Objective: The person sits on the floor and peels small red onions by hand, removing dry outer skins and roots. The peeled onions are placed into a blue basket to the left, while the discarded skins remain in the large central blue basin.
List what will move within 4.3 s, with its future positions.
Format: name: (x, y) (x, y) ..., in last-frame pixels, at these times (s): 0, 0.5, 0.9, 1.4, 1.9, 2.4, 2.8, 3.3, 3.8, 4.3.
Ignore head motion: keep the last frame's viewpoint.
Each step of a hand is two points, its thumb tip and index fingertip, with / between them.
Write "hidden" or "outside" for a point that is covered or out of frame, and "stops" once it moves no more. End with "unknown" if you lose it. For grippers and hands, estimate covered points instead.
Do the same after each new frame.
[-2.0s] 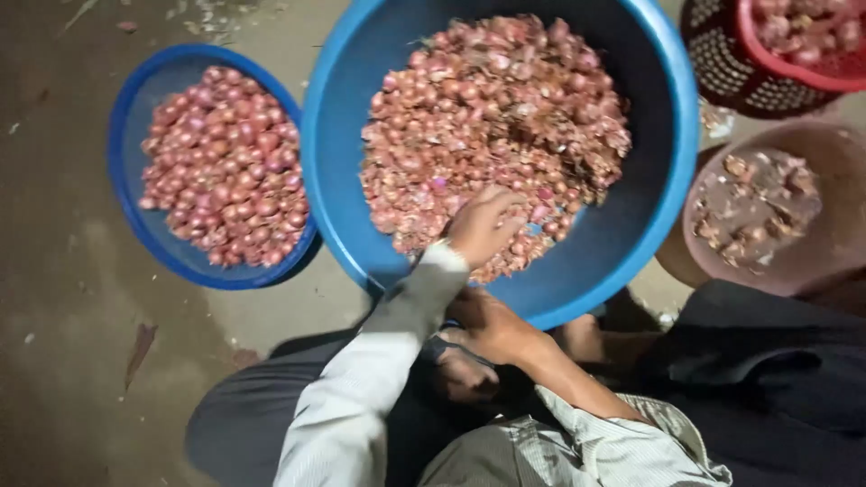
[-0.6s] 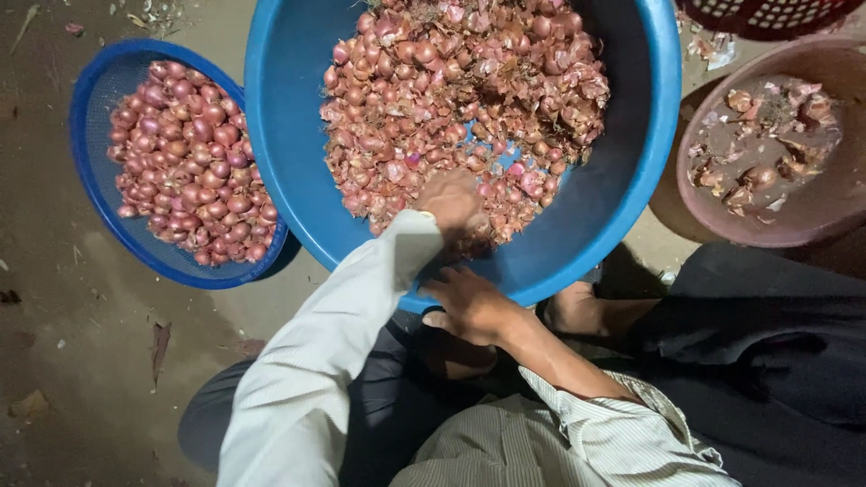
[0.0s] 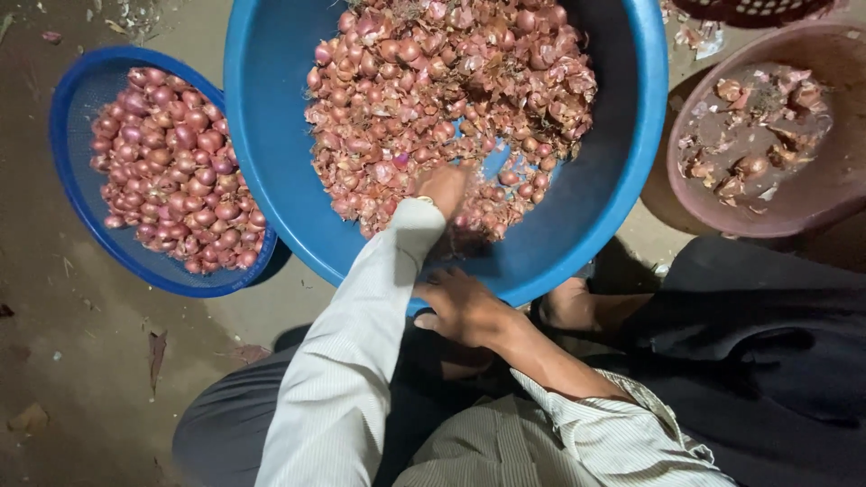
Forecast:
small red onion: hidden hidden hidden hidden hidden hidden hidden hidden (425, 225) (450, 231)
left hand: (459, 183)/(461, 190) (512, 184)/(513, 177) (486, 166)/(495, 180) (451, 195)/(465, 201) (474, 138)/(476, 96) (464, 196)/(459, 182) (422, 192)/(428, 184) (451, 166)/(462, 178) (433, 192)/(439, 205) (432, 225)/(437, 208)
right hand: (419, 321)/(416, 295) (416, 311)/(430, 280) (418, 308)/(418, 285) (407, 297)/(428, 300) (422, 317)/(415, 290) (410, 320)/(405, 297) (420, 315)/(416, 292) (412, 315)/(412, 293) (439, 241)/(452, 230) (474, 226)/(461, 236)

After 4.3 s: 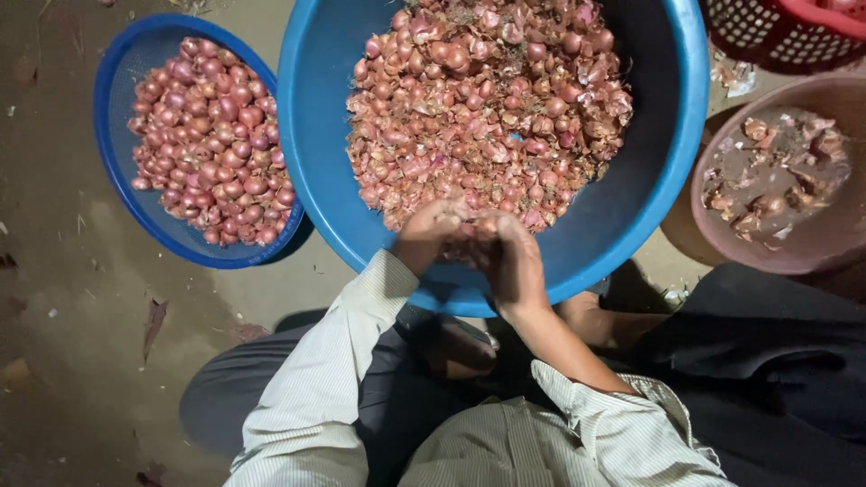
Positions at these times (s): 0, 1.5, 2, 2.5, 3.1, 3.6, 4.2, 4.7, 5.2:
left hand: (459, 219)/(464, 205) (480, 229)/(489, 203) (445, 209)/(459, 185) (480, 227)/(497, 207) (372, 208)/(385, 204) (514, 185)/(518, 173) (547, 182)/(556, 174) (531, 216)/(541, 194) (510, 260)/(504, 246)
right hand: (502, 224)/(489, 233) (518, 210)/(518, 232) (507, 211)/(492, 224) (510, 212)/(498, 238) (482, 235)/(487, 269) (449, 291)/(449, 274) (465, 282)/(472, 274) (454, 282)/(460, 283) (435, 296)/(454, 293)

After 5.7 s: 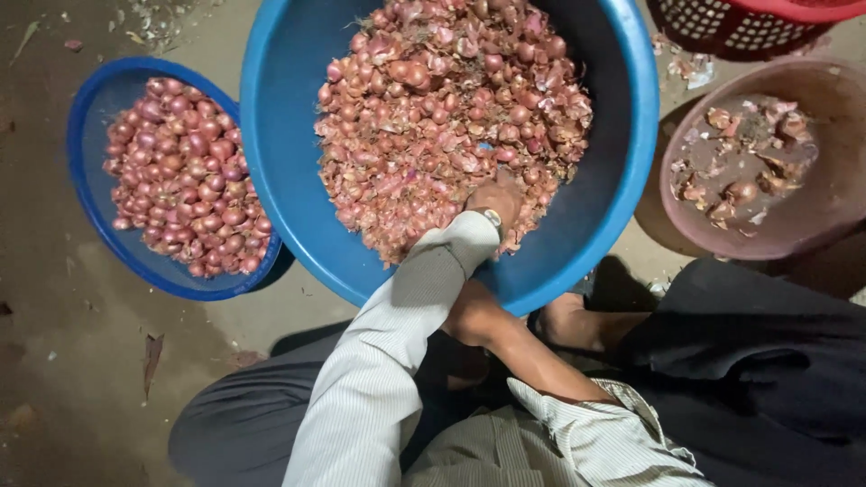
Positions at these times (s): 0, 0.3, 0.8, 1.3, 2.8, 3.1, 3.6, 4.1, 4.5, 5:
dark brown onion: hidden hidden hidden hidden hidden hidden hidden (445, 196) (541, 186) (714, 169)
left hand: (511, 206)/(503, 201) (500, 209)/(492, 211) (532, 198)/(541, 180) (508, 195)/(507, 204) (453, 213)/(463, 199) (420, 216)/(420, 208) (447, 213)/(445, 201) (448, 188)/(451, 171) (612, 198)/(611, 163) (444, 143)/(445, 143)
right hand: (433, 303)/(453, 314) (423, 301)/(442, 310) (432, 302)/(436, 295) (422, 303)/(439, 306) (435, 288)/(437, 279) (437, 289)/(431, 274) (440, 282)/(431, 276) (446, 277)/(445, 261) (441, 284)/(447, 279) (433, 293)/(437, 285)

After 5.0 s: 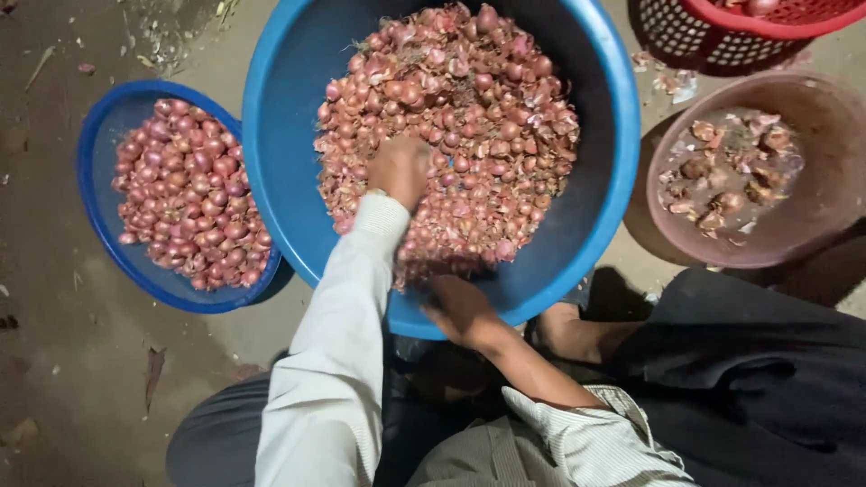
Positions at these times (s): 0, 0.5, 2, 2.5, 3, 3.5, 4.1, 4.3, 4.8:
small onion with dry skin: hidden hidden hidden (446, 236) (428, 268) (418, 261) (427, 274) (417, 269) hidden
left hand: (429, 157)/(429, 157) (439, 228)/(435, 222) (428, 200)/(440, 176) (437, 240)/(447, 219) (420, 277)/(426, 252) (424, 275)/(415, 253) (428, 271)/(425, 258) (433, 274)/(426, 264) (446, 177)/(448, 157)
right hand: (421, 306)/(425, 298) (417, 303)/(422, 293) (429, 278)/(433, 253) (432, 257)/(445, 233) (418, 270)/(419, 267) (456, 246)/(446, 260) (430, 255)/(425, 281) (430, 259)/(423, 270) (417, 292)/(427, 292)

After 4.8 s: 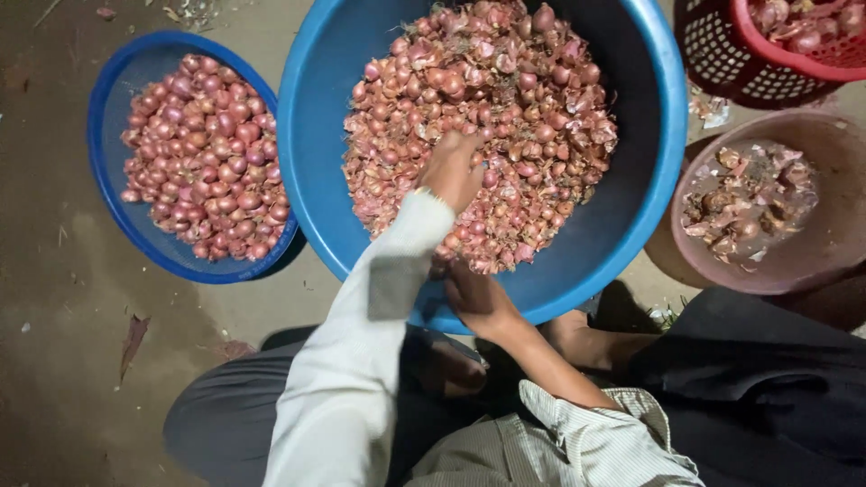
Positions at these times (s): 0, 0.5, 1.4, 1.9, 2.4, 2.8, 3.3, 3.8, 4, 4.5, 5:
small purple-red onion: hidden hidden hidden hidden hidden (469, 240) (462, 250) (472, 245) (483, 246) (484, 252) (475, 256)
left hand: (480, 173)/(484, 153) (475, 191)/(475, 193) (465, 223)/(465, 223) (449, 215)/(455, 212) (459, 178)/(458, 164) (456, 227)/(477, 224) (448, 248)/(466, 227) (457, 257)/(465, 222) (469, 253)/(472, 222) (478, 251)/(486, 247) (455, 238)/(466, 256)
right hand: (440, 282)/(448, 285) (437, 291)/(448, 294) (456, 246)/(467, 223) (445, 287)/(447, 270) (452, 282)/(455, 277) (473, 241)/(465, 240) (484, 238)/(464, 249) (476, 236)/(471, 260) (496, 225)/(487, 255) (492, 232)/(477, 254) (485, 235)/(471, 251)

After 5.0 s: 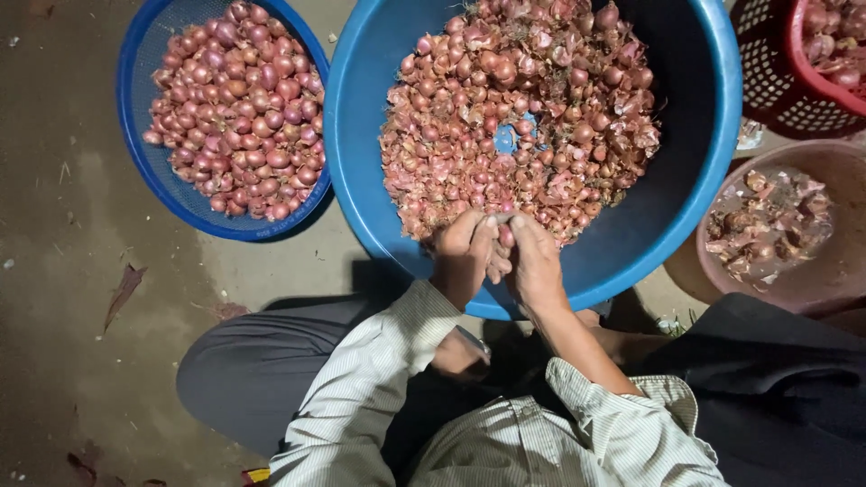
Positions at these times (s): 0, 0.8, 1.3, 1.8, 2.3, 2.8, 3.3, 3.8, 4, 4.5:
small purple-red onion: (505, 235) (503, 244) (507, 223) (487, 227) hidden hidden hidden hidden hidden hidden
small pink onion: hidden hidden hidden hidden hidden hidden hidden hidden (510, 212) (471, 255)
left hand: (488, 215)/(496, 234) (501, 221)/(504, 226) (518, 230)/(514, 205) (485, 214)/(498, 221) (265, 134)/(295, 123) (550, 199)/(567, 177) (546, 204)/(542, 186) (557, 166)/(551, 152) (523, 191)/(526, 182) (462, 259)/(471, 223)
right hand: (517, 216)/(500, 230) (518, 219)/(508, 197) (526, 212)/(507, 238) (537, 208)/(532, 250) (469, 259)/(474, 270) (467, 282)/(469, 281) (474, 257)/(478, 264) (474, 249)/(473, 259) (516, 221)/(499, 235) (479, 253)/(469, 266)

